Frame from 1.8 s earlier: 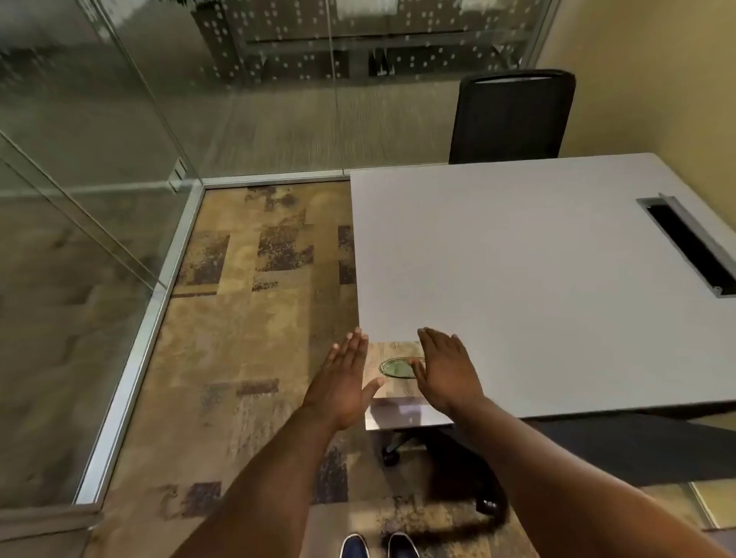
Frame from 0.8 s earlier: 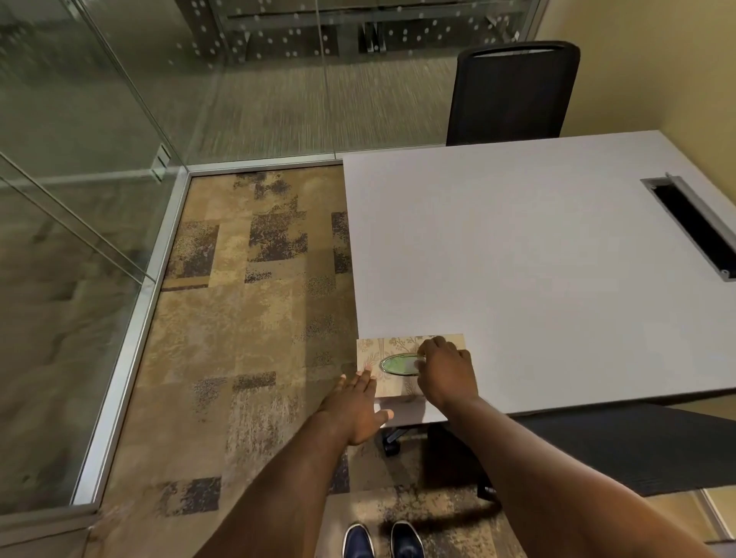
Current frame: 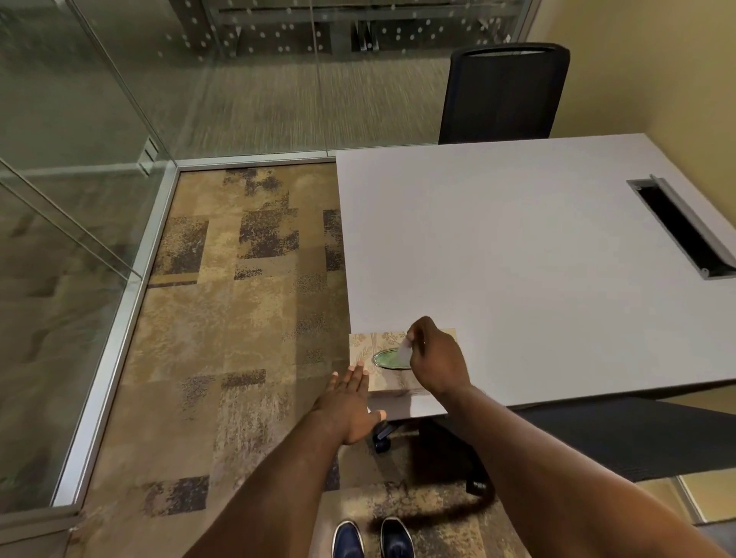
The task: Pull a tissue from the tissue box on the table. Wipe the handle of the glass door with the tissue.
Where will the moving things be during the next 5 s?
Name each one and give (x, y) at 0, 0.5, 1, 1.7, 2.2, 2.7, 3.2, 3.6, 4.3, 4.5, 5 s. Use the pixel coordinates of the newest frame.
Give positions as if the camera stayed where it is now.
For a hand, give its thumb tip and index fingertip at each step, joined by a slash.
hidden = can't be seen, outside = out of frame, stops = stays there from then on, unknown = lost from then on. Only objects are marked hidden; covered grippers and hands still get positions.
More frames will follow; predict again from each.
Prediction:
white paper tissue: (405, 352) (422, 339) (354, 254) hidden hidden hidden hidden hidden hidden hidden hidden
left hand: (383, 408)/(365, 367) (385, 386)/(365, 353) (329, 241)/(338, 246) unknown
right hand: (415, 339)/(413, 340) (435, 297)/(429, 299) (352, 180)/(342, 186) unknown

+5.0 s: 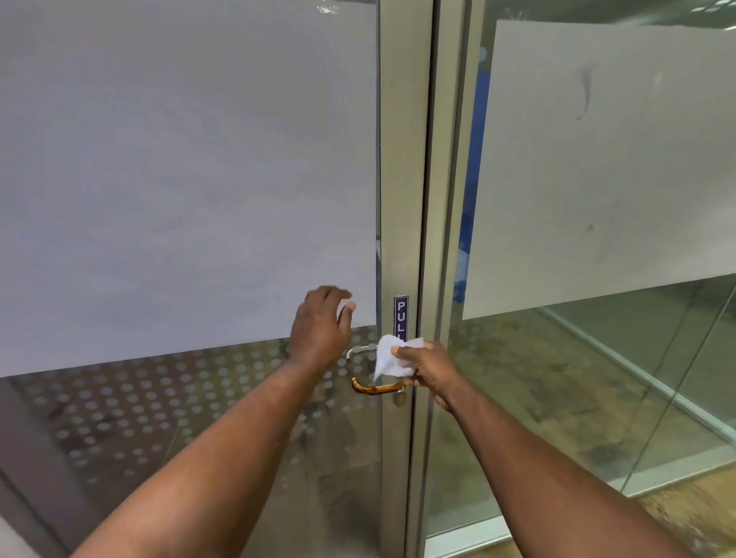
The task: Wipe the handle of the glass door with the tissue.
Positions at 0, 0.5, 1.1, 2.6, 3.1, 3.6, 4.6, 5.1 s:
white paper tissue: (393, 357) (419, 380) (407, 371) (367, 385) (348, 383) (379, 380) (349, 389) (412, 370)
left hand: (350, 306)/(347, 297) (345, 284)/(344, 245) (348, 278)/(349, 241) stops
right hand: (394, 353)/(399, 353) (419, 381)/(426, 373) (410, 379)/(413, 386) (381, 398)/(374, 395) (350, 401)/(350, 392) (383, 384)/(378, 380) (358, 398)/(349, 393) (421, 381)/(411, 374)

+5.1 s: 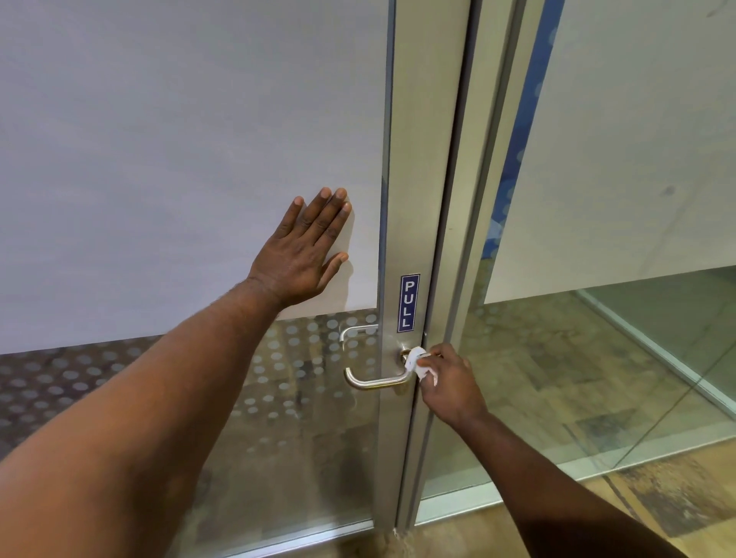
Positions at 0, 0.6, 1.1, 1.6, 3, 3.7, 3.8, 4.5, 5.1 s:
white paper tissue: (419, 364) (403, 357) (405, 357) (407, 356) (426, 378) (415, 366) (414, 364) (409, 359) (404, 352)
right hand: (429, 378)/(417, 367) (399, 359)/(405, 359) (402, 356)/(408, 359) (405, 355)/(412, 359) (421, 373)/(428, 374) (418, 370)/(419, 366) (421, 370)/(419, 365) (416, 366)/(413, 359) (393, 381)/(392, 366)

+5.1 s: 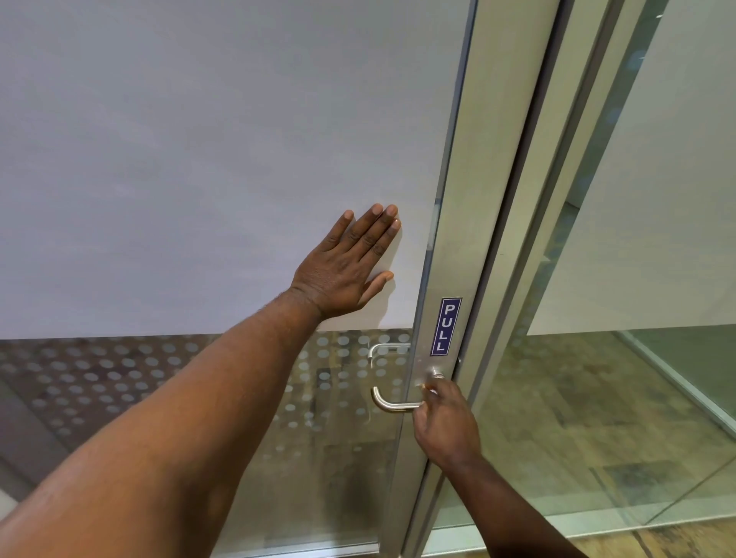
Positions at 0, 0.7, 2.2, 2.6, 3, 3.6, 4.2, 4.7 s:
white paper tissue: (436, 377) (432, 391) (373, 399) (361, 396) (361, 404) (433, 378) (444, 374) (432, 377)
right hand: (422, 407)/(422, 390) (443, 407)/(434, 393) (371, 410)/(373, 395) (367, 404)/(359, 394) (372, 420)/(358, 412) (440, 394)/(433, 380) (450, 385)/(448, 375) (441, 397)/(431, 376)

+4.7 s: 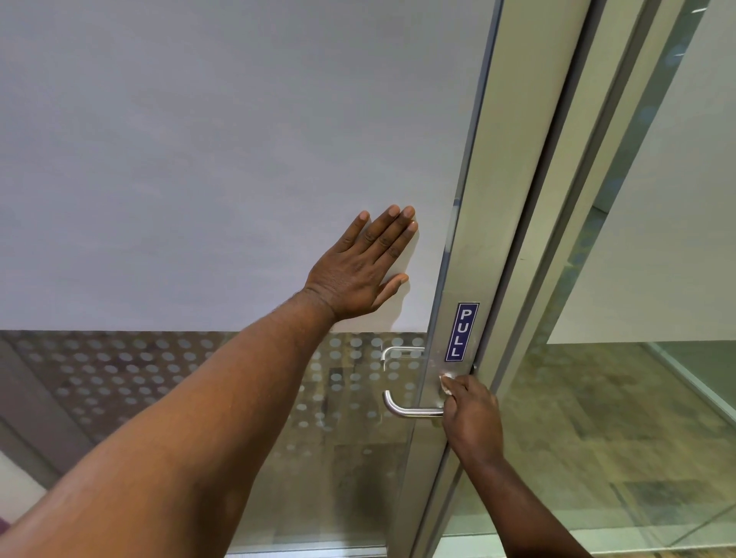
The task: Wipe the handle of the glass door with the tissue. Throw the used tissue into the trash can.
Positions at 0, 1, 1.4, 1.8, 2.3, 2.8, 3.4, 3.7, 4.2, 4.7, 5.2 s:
white paper tissue: (445, 383) (427, 400) (450, 404) (482, 416) (494, 418) (394, 456) (193, 553) outside outside outside outside
left hand: (403, 268)/(407, 215) (402, 268)/(405, 215) (402, 268)/(406, 215) (399, 271)/(403, 215) (416, 319)/(417, 271) (389, 455)/(394, 405) outside/(166, 544) outside outside outside outside
right hand: (454, 404)/(444, 381) (437, 411)/(439, 402) (452, 418)/(460, 408) (492, 435)/(497, 421) (510, 442)/(515, 424) (397, 453)/(389, 432) (207, 554)/(194, 540) outside outside outside outside

